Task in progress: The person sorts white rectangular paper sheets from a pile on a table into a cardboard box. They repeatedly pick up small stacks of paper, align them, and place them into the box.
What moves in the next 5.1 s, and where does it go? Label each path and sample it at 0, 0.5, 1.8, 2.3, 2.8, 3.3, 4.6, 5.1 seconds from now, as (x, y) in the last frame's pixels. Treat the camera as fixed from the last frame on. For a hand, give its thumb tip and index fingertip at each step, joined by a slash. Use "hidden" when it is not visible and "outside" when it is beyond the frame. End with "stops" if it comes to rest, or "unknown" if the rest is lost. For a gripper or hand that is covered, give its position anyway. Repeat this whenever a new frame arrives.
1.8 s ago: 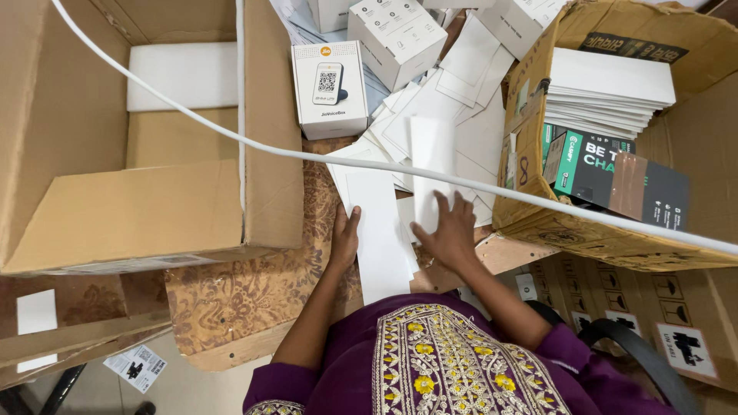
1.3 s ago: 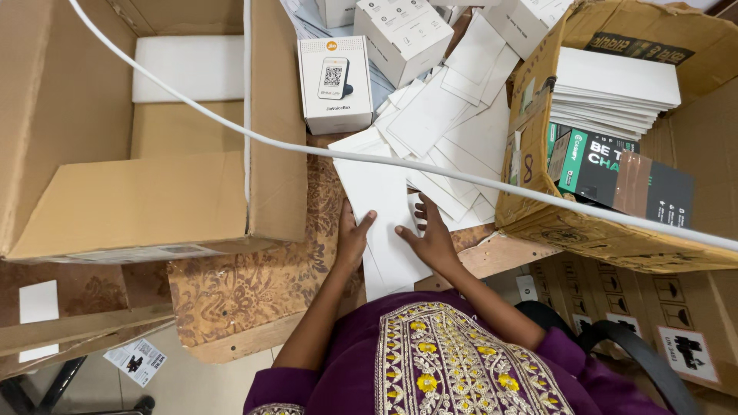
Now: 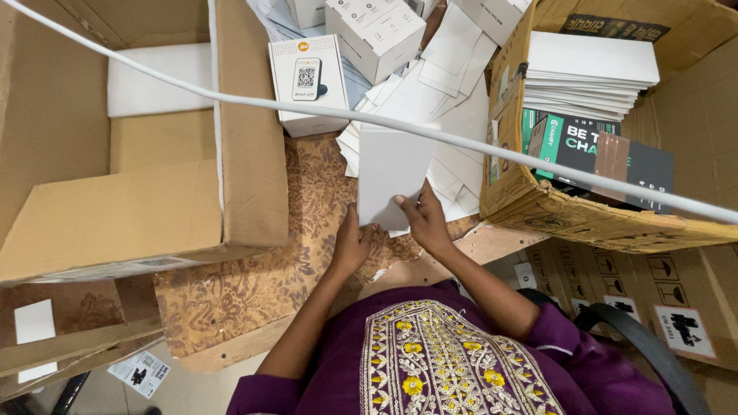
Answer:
stack of white paper sheets: (393, 176) (585, 80) (622, 39) (602, 52) stops
stack of white paper sheets: hidden hidden hidden hidden (410, 100) (410, 100) (371, 159) (370, 189)
left hand: (374, 224)/(364, 202) (499, 125)/(494, 95) (605, 55)/(569, 43) (563, 86)/(577, 74) (384, 162)/(389, 153) (367, 173)/(370, 169) (359, 211)/(352, 197) (362, 214)/(355, 197)
right hand: (398, 196)/(402, 175) (602, 95)/(603, 82) (622, 66)/(611, 68) (576, 102)/(583, 79) (455, 152)/(467, 132) (387, 149)/(407, 110) (402, 157)/(401, 142) (396, 169)/(406, 137)

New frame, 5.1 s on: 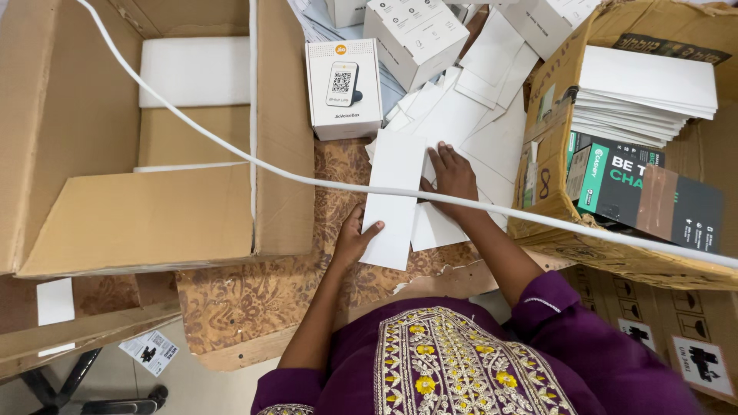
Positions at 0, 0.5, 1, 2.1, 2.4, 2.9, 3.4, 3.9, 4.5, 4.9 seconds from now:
stack of white paper sheets: (393, 198) (380, 200) (376, 202) (372, 208) (375, 208) (405, 195) (409, 179) (410, 174) (409, 177) (428, 169)
left hand: (383, 223)/(376, 205) (371, 215)/(370, 204) (368, 222)/(364, 207) (364, 214)/(360, 199) (360, 210)/(361, 199) (396, 207)/(391, 193) (400, 186)/(399, 180) (399, 185)/(399, 178) (397, 183)/(397, 176) (421, 177)/(414, 168)
right hand: (422, 180)/(435, 148) (419, 231)/(417, 211) (420, 211)/(419, 176) (427, 208)/(431, 177) (440, 232)/(429, 212) (450, 172)/(457, 150) (480, 80)/(509, 63) (464, 71)/(491, 60) (452, 135)/(479, 116) (423, 203)/(442, 186)

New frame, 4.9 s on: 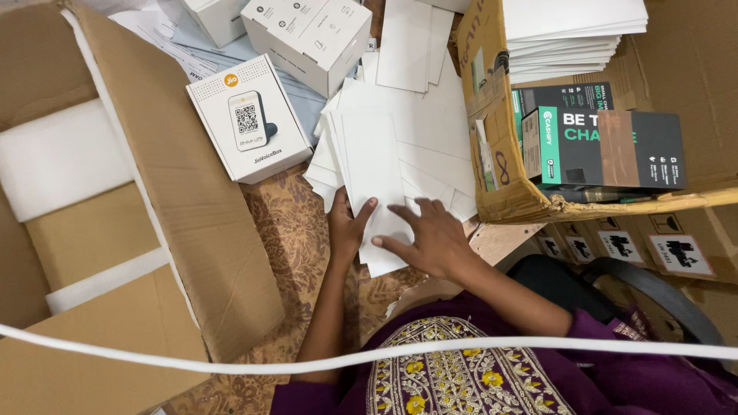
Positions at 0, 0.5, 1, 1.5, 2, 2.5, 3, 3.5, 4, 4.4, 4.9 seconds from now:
stack of white paper sheets: (374, 194) (375, 182) (374, 184) (370, 192) (448, 141) (473, 72) (624, 7) outside (572, 13) stops
left hand: (369, 200)/(359, 188) (364, 192)/(358, 179) (361, 191)/(360, 181) (365, 203)/(354, 188) (396, 181)/(391, 160) (434, 147)/(419, 102) (567, 27)/outside (551, 34)/(530, 31) (525, 36)/(542, 21) (387, 123)/(392, 117) (371, 153)/(373, 148)
right hand: (380, 244)/(394, 208) (378, 71)/(412, 45) (390, 98)/(418, 77) (379, 236)/(402, 193) (430, 179)/(437, 155) (473, 136)/(480, 111) (628, 30)/(621, 28) (554, 52)/(560, 45) (586, 20)/outside (417, 111)/(413, 96) (395, 148)/(421, 102)

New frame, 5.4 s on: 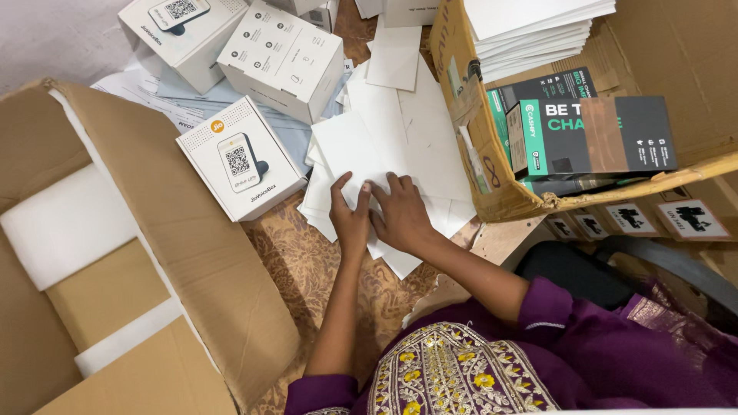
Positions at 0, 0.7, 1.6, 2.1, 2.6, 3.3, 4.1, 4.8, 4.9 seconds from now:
stack of white paper sheets: (360, 171) (361, 225) (360, 237) (360, 234) (368, 232) (360, 229) (362, 235) (356, 228) (354, 232)
left hand: (367, 187)/(348, 173) (354, 241)/(336, 226) (357, 239)/(334, 225) (355, 235)/(337, 224) (359, 239)/(338, 225) (347, 238)/(333, 223) (348, 246)/(332, 230) (343, 243)/(330, 228) (344, 239)/(330, 226)
right hand: (376, 215)/(373, 184) (399, 193)/(430, 154) (375, 208)/(397, 176) (424, 172)/(440, 158) (392, 197)/(420, 169) (422, 157)/(426, 139) (402, 244)/(411, 201) (440, 197)/(442, 192) (421, 215)/(420, 209)

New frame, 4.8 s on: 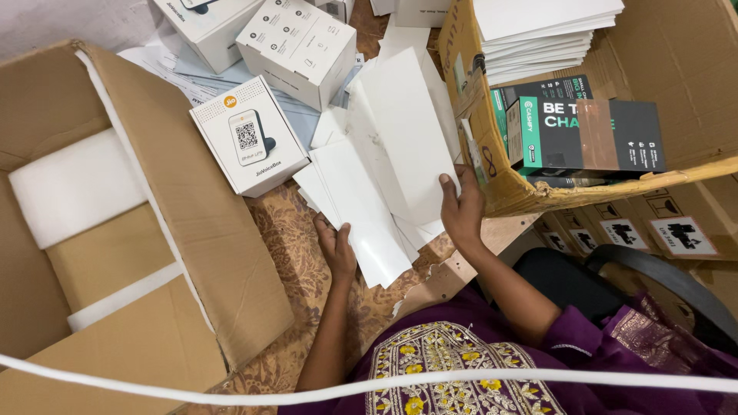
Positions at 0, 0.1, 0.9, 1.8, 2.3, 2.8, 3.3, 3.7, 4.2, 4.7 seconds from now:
stack of white paper sheets: (357, 213) (355, 217) (360, 212) (396, 167) (418, 194) (421, 125) (586, 6) outside outside outside
left hand: (345, 225)/(332, 210) (346, 220)/(332, 208) (346, 219)/(333, 206) (374, 206)/(360, 181) (379, 202)/(378, 182) (395, 182)/(380, 150) (532, 39)/outside (527, 37)/outside (508, 69)/(493, 20) (508, 53)/outside
right hand: (441, 180)/(443, 176) (421, 197)/(421, 192) (437, 182)/(453, 165) (403, 196)/(413, 171) (403, 196)/(399, 181) (428, 177)/(431, 144) (578, 46)/(591, 25) (526, 45)/(510, 45) (517, 51)/(521, 35) (509, 55)/(513, 36)

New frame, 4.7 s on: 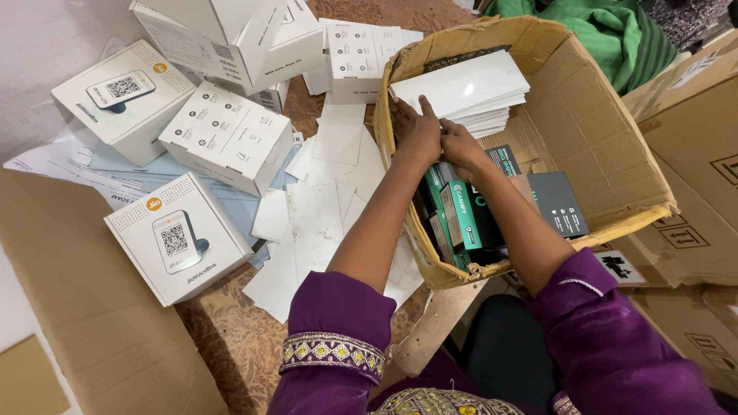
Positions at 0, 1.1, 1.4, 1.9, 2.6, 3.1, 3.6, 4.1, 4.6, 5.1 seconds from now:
stack of white paper sheets: (460, 86) (442, 136) stops
stack of smudged white paper sheets: (317, 233) (317, 253) (323, 256) (311, 290) (303, 292) (303, 292) (301, 291) (307, 285) (298, 288) (299, 288)
white paper sheet: hidden hidden hidden hidden hidden hidden hidden hidden (311, 227) (329, 224)
left hand: (430, 140)/(417, 93) (304, 318)/(294, 293) (305, 316)/(286, 295) (304, 316)/(281, 293) (296, 317)/(274, 296) (294, 311)/(275, 295) (291, 311)/(273, 294) (292, 310)/(275, 292) (294, 310)/(273, 293) (287, 307)/(276, 292)
right hand: (432, 141)/(434, 121) (318, 321)/(341, 270) (329, 298)/(343, 271) (346, 295)/(342, 281) (333, 295)/(330, 255) (326, 267)/(348, 224) (324, 243)/(341, 219) (329, 258)/(329, 245) (314, 247)/(325, 227) (351, 217)/(347, 199)

